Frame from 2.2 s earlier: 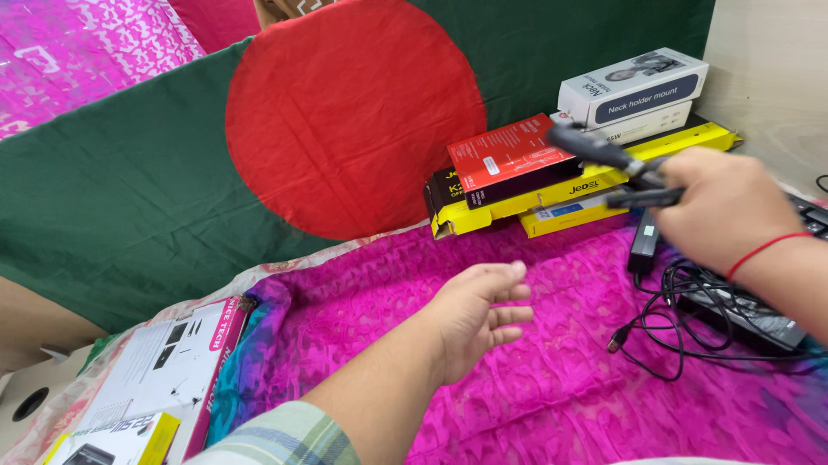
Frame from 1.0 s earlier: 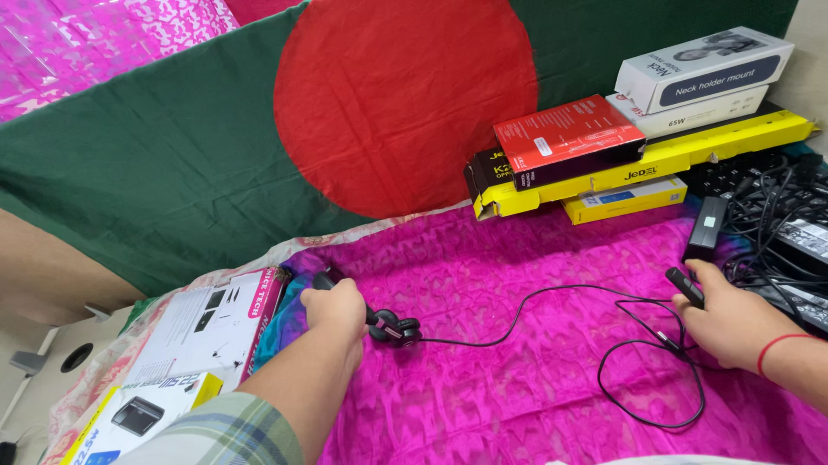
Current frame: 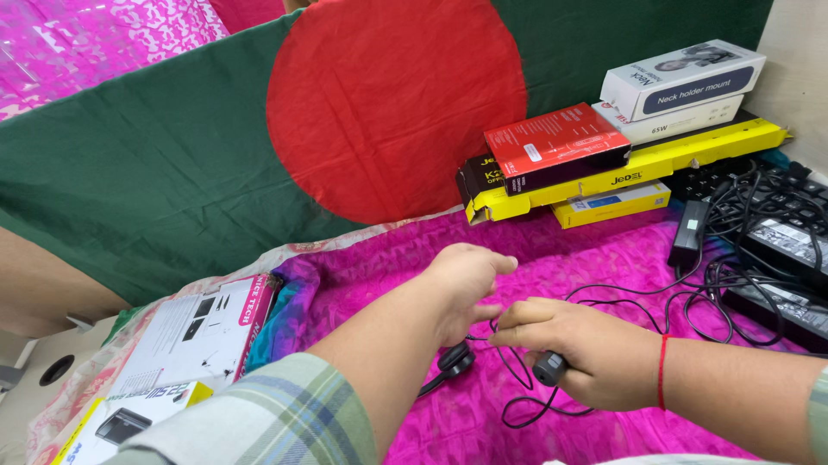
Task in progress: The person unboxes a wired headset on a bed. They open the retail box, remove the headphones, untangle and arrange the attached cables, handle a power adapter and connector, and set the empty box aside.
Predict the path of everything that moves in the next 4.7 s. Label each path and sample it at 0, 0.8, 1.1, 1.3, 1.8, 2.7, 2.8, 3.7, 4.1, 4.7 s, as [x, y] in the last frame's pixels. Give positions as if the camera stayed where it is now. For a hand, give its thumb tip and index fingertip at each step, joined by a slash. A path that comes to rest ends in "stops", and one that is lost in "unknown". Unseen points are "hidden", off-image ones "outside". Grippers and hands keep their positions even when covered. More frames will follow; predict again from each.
black USB adapter cable with inline controller: [551, 367] [708, 191] [601, 198] [518, 303] [555, 293] [560, 231] [555, 232] [539, 240] [535, 243] [530, 270]
left hand: [508, 262]/[500, 263] [416, 292]/[425, 279] [437, 266]/[430, 259] [481, 238]/[486, 248] [410, 220]/[421, 214] [508, 239]/[519, 250] [503, 247]/[511, 251] [495, 246]/[497, 239] [498, 248]/[500, 243] [498, 278]/[500, 272]
right hand: [553, 365]/[490, 344] [658, 186]/[652, 189] [566, 224]/[552, 209] [504, 322]/[472, 298] [529, 320]/[519, 313] [524, 254]/[513, 251] [518, 255]/[510, 254] [554, 244]/[540, 245] [553, 248]/[538, 250] [541, 273]/[526, 279]

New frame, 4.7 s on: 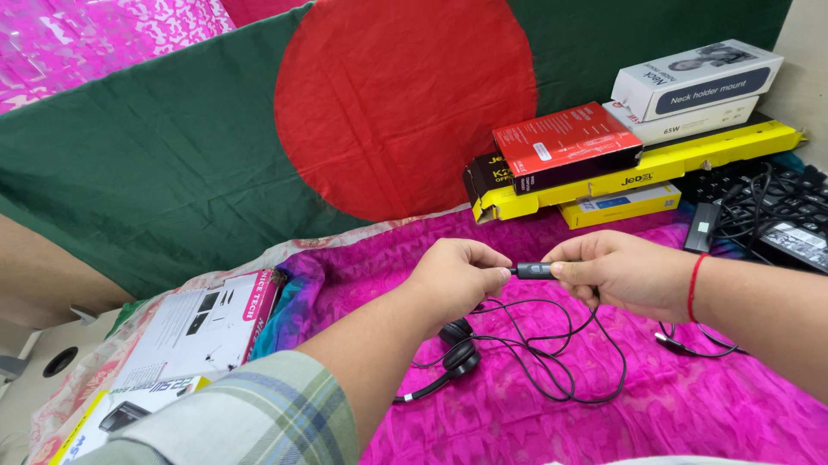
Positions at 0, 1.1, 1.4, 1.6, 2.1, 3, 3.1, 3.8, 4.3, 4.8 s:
black wired headset: [450, 357] [452, 351] [454, 337] [459, 340] [557, 358] [763, 200] [762, 198] hidden hidden hidden
black USB adapter cable with inline controller: [538, 270] [561, 301] [560, 320] [556, 329] [576, 291] [804, 162] [802, 169] hidden hidden hidden
yellow and white power bank box: [123, 413] [123, 413] [123, 413] [123, 413] [123, 413] [123, 413] [123, 413] [123, 413] [81, 436] [149, 427]
left hand: [505, 277]/[507, 272] [497, 340]/[512, 325] [499, 369]/[481, 341] [510, 380]/[490, 345] [581, 333]/[590, 330] [509, 307]/[487, 292] [502, 307]/[479, 292] [310, 354]/[298, 322] outside/[243, 374] [215, 437]/[236, 348]
right hand: [549, 273]/[534, 279] [569, 323]/[566, 338] [560, 319]/[557, 332] [550, 324]/[542, 343] [559, 309]/[567, 308] [780, 140]/outside [761, 149]/outside [458, 332]/[448, 306] [382, 380]/[374, 352] [386, 382]/[388, 359]

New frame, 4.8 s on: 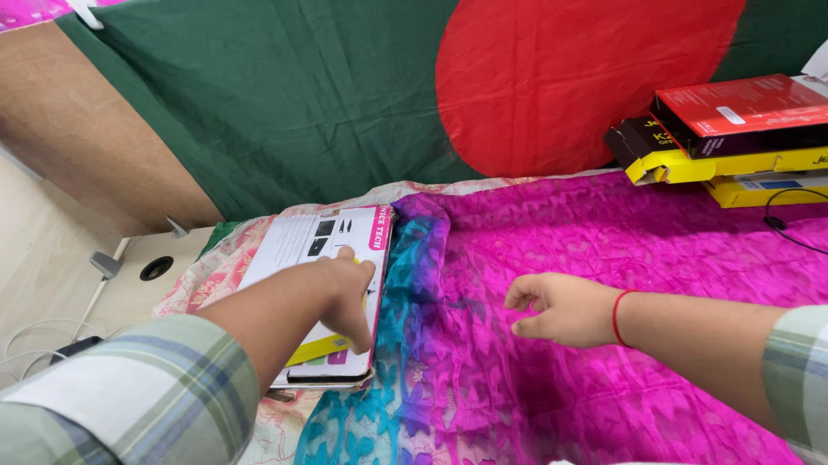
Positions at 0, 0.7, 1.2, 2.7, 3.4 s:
yellow and white power bank box: [317, 329] [641, 257] [698, 257] stops
left hand: [358, 354]/[363, 275] [634, 247]/[637, 150] [653, 225]/[651, 222] [660, 220]/[645, 202] [639, 212]/[639, 202]
right hand: [518, 331]/[512, 311] [637, 199]/[617, 197] [676, 233]/[671, 208] [683, 193]/[696, 188] [731, 221]/[685, 220]

